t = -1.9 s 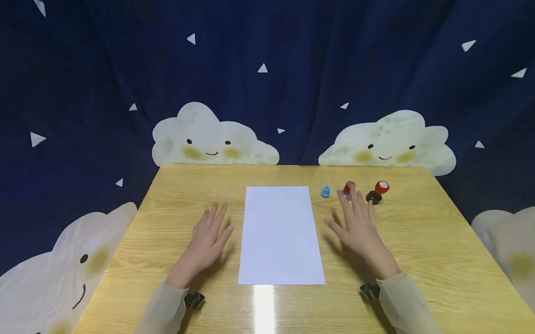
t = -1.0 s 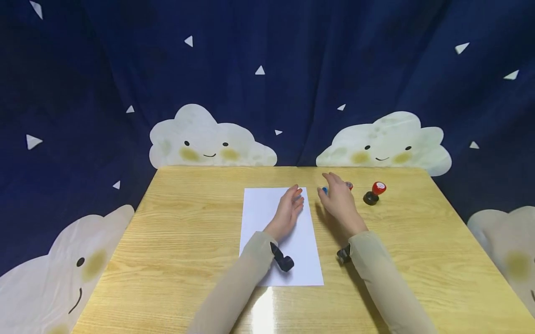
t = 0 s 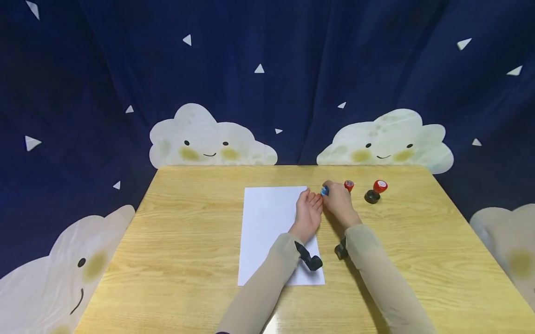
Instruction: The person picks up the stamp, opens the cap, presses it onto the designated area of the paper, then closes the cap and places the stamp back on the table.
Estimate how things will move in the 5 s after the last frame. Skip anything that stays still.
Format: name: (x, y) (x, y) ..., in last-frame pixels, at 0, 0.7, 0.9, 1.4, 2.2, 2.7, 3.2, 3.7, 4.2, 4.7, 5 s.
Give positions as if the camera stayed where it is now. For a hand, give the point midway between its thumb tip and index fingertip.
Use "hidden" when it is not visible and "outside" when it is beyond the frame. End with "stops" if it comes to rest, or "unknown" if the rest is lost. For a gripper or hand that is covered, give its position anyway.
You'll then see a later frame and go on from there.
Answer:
small blue stamp: (325, 190) (326, 186) (326, 183) (323, 182) (272, 207) (260, 227) (261, 229) stops
blue stamp cap: (324, 194) (324, 189) (324, 186) (320, 185) (271, 209) (258, 230) (258, 234) (259, 233) (259, 236) stops
left hand: (314, 193) (315, 189) (314, 187) (313, 188) (267, 214) (256, 231) (258, 234) stops
right hand: (327, 191) (329, 187) (328, 185) (323, 185) (275, 211) (262, 229) (260, 230) (260, 228) (261, 233) stops

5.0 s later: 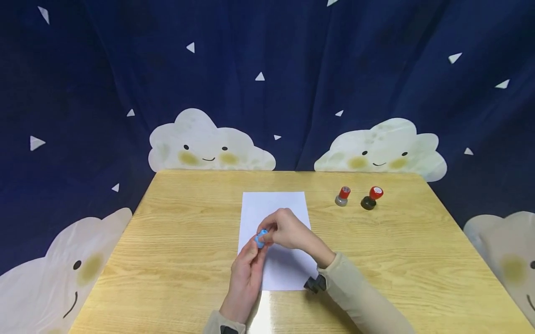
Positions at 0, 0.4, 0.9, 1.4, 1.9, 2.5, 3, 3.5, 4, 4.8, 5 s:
small blue stamp: (262, 236) (259, 236) (258, 236) (256, 235) (260, 228) (258, 193) (256, 200) stops
right hand: (261, 239) (258, 239) (257, 239) (257, 239) (262, 227) (258, 190) (257, 202) stops

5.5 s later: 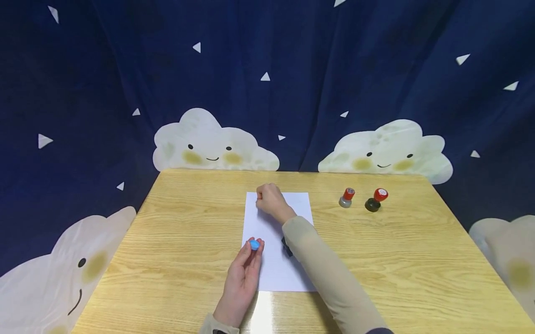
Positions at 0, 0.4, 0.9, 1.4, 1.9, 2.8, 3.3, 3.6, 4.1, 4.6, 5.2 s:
small blue stamp: (258, 203) (259, 203) (258, 203) (258, 203) (258, 203) (259, 204) (257, 203) (254, 197) (252, 199) (246, 226) (245, 230)
blue stamp cap: (255, 245) (253, 244) (249, 239) (246, 240) (245, 236) (247, 237) (246, 239) (248, 238) (249, 236) (246, 236) (244, 236)
left hand: (254, 242) (253, 240) (249, 235) (246, 236) (245, 232) (247, 233) (247, 234) (247, 234) (248, 232) (245, 229) (243, 229)
right hand: (264, 202) (264, 202) (262, 203) (262, 202) (262, 202) (262, 202) (263, 201) (257, 196) (255, 198) (249, 226) (251, 230)

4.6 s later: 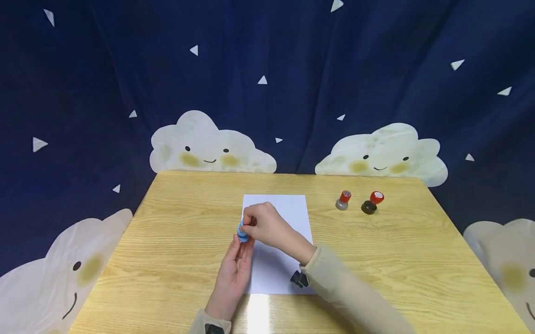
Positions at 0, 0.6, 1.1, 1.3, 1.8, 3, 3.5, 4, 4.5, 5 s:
small blue stamp: (242, 229) (242, 233) (245, 234) (247, 235) (249, 237) (219, 210) (188, 204) (177, 208) (177, 211) (177, 212)
blue stamp cap: (243, 238) (241, 238) (243, 239) (246, 240) (248, 242) (220, 216) (190, 207) (178, 210) (179, 215) (178, 216)
left hand: (242, 232) (240, 232) (244, 234) (246, 234) (249, 236) (219, 211) (195, 206) (182, 208) (181, 213) (167, 204)
right hand: (246, 228) (247, 233) (252, 235) (253, 236) (255, 237) (235, 212) (261, 214) (288, 212) (301, 214) (319, 217)

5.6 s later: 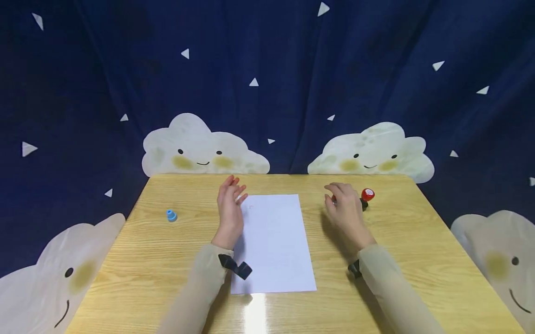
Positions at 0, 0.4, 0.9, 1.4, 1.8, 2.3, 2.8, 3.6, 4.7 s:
red stamp with gray base: (336, 196) (336, 196) (336, 197) (336, 196) (335, 197) (339, 196) (341, 191) (318, 200) (292, 242)
translucent gray stamp cap: hidden hidden hidden hidden (331, 203) (334, 201) (337, 197) (313, 206) (287, 251)
left hand: (239, 181) (282, 186) (313, 196) (321, 202) (325, 200) (328, 198) (328, 197) (313, 204) (287, 244)
right hand: (328, 191) (333, 188) (335, 191) (336, 193) (334, 194) (337, 193) (340, 188) (316, 199) (290, 242)

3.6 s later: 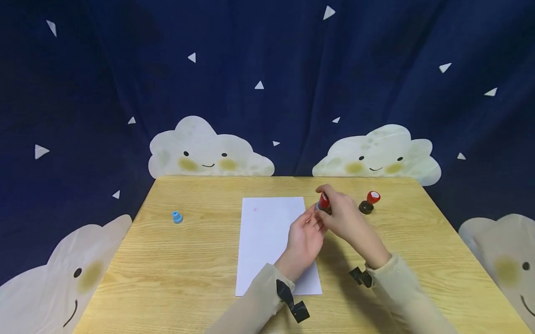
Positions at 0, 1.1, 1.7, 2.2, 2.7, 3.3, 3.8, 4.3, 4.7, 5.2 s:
red stamp with gray base: (324, 202) (298, 244) (295, 240) (297, 237) (293, 233) (290, 210) (277, 198) (273, 202) stops
translucent gray stamp cap: (318, 209) (293, 253) (291, 250) (292, 248) (289, 246) (294, 251) (287, 260) stops
left hand: (319, 206) (292, 246) (288, 242) (290, 239) (286, 237) (289, 246) (286, 252) stops
right hand: (321, 201) (295, 244) (292, 238) (296, 235) (293, 231) (288, 208) (276, 196) (272, 201) stops

